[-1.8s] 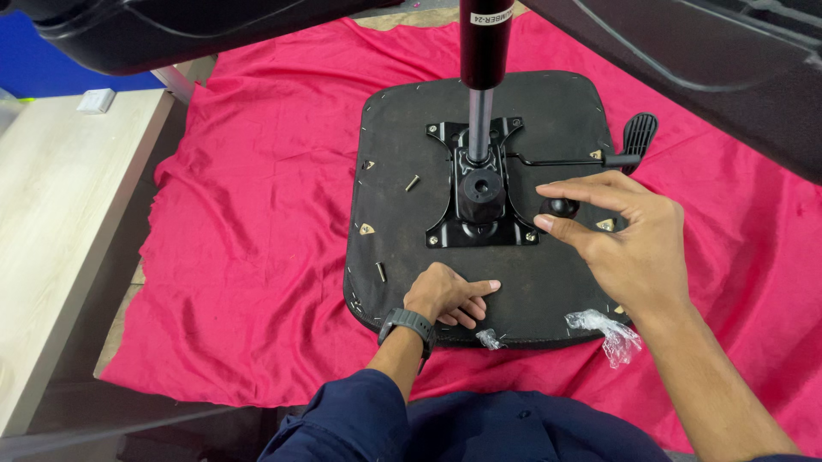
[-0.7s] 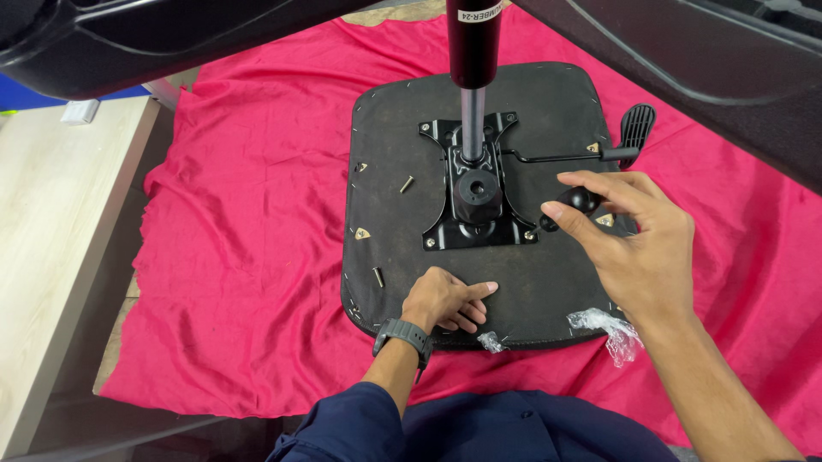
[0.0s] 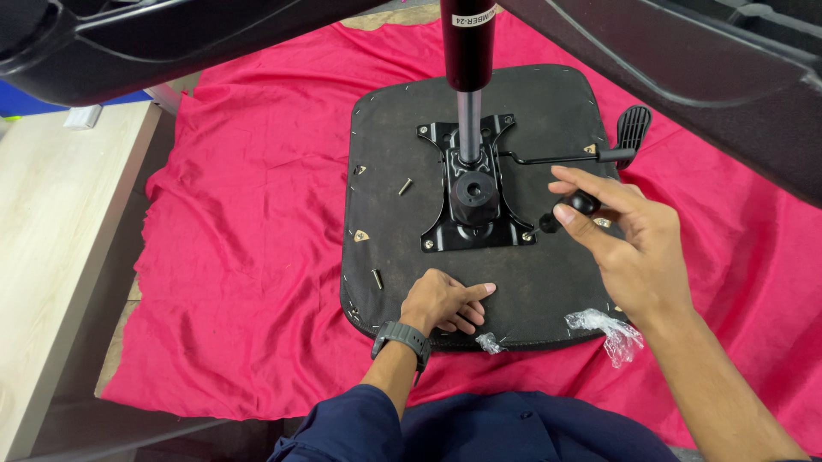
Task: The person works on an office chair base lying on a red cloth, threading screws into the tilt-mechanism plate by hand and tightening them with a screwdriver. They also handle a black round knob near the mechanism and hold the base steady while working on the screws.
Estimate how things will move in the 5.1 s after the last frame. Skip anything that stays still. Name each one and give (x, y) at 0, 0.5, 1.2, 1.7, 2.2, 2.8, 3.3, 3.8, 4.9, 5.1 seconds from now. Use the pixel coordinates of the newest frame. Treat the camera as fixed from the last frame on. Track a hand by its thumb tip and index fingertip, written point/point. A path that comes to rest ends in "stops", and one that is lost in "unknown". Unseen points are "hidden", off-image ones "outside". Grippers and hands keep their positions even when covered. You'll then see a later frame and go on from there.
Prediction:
black-handled screwdriver: (568, 212) (561, 225) (583, 220) (582, 220) (582, 229) (584, 220) (580, 227) (581, 216) (578, 229) (589, 226)
right hand: (558, 213)/(558, 171) (556, 201)/(555, 217) (590, 207)/(602, 207) (590, 223)/(593, 205) (584, 200)/(605, 219) (585, 230)/(580, 193) (588, 185)/(591, 205) (574, 232)/(581, 191) (588, 228)/(598, 192) (610, 250)/(599, 193)

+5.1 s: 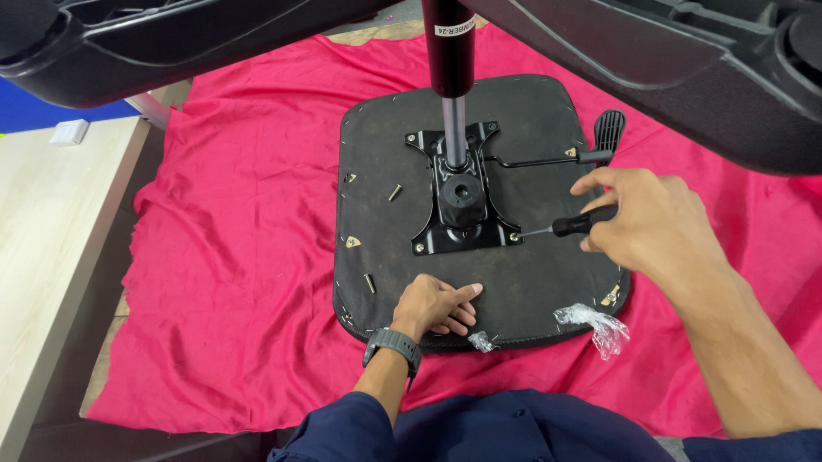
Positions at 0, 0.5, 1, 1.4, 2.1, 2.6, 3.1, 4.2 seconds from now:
black-handled screwdriver: (572, 225) (572, 237) (567, 216) (563, 217) (545, 230) (580, 208) (541, 204) (576, 216)
right hand: (592, 247)/(580, 193) (583, 199)/(586, 215) (565, 172)/(581, 177) (578, 147)/(589, 192) (582, 163)/(577, 211) (643, 142)/(681, 177) (611, 125)/(625, 164) (590, 183)/(605, 186)

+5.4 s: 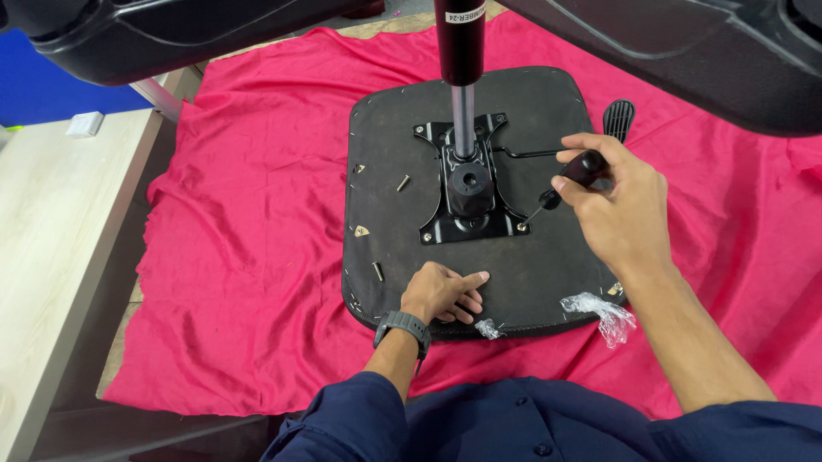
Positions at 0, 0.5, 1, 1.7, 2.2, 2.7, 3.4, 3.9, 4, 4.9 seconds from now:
black-handled screwdriver: (568, 182) (569, 187) (552, 182) (551, 191) (546, 187) (558, 187) (566, 191) (533, 201) (535, 200) (570, 205)
right hand: (556, 178)/(565, 143) (555, 174)/(579, 147) (538, 185)/(546, 150) (525, 190)/(539, 160) (525, 192)/(536, 153) (547, 181)/(555, 151) (556, 173)/(565, 151) (512, 217)/(500, 198) (515, 213)/(505, 197) (565, 183)/(591, 183)

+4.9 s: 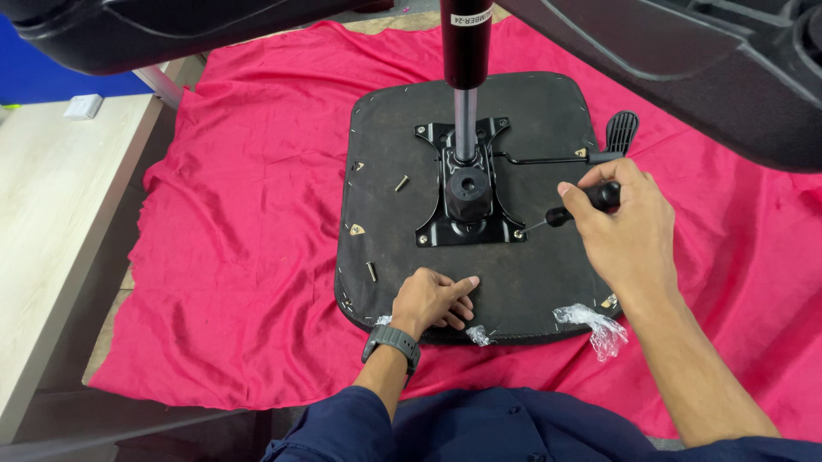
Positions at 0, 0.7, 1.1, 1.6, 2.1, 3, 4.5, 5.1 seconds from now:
black-handled screwdriver: (568, 212) (564, 196) (573, 205) (568, 199) (565, 200) (557, 225) (531, 234) (559, 227)
right hand: (563, 190)/(590, 190) (553, 196)/(567, 157) (584, 168)/(597, 170) (562, 178)/(599, 164) (562, 185)/(564, 164) (558, 178)/(573, 201) (495, 243)/(512, 261) (529, 228)/(569, 237)

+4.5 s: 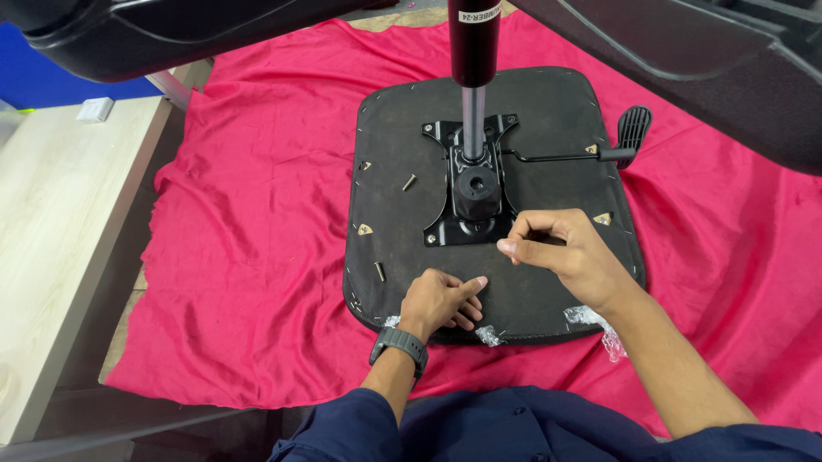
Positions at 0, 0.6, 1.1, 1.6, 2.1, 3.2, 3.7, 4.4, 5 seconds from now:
black-handled screwdriver: (539, 236) (568, 229) (578, 223) (590, 222) (571, 220) (572, 238) stops
right hand: (503, 245)/(520, 263) (538, 229)/(578, 239) (583, 176)/(624, 172) (657, 150)/(634, 180) (562, 172)/(565, 185) (548, 209)/(536, 205) (560, 201)/(549, 206) (583, 193)/(586, 187) (576, 185)/(564, 190)

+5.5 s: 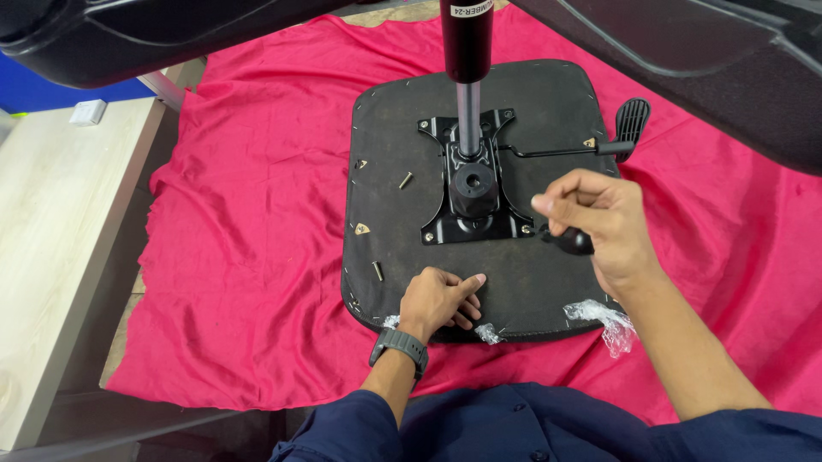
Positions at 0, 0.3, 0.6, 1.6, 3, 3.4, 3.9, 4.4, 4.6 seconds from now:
black-handled screwdriver: (564, 239) (533, 276) (538, 252) (558, 214) stops
right hand: (542, 201)/(547, 205) (490, 246)/(506, 263) (522, 199)/(522, 237) (515, 201)/(544, 186) (577, 155)/(570, 194) (572, 157)/(568, 198) (566, 161)/(565, 203) stops

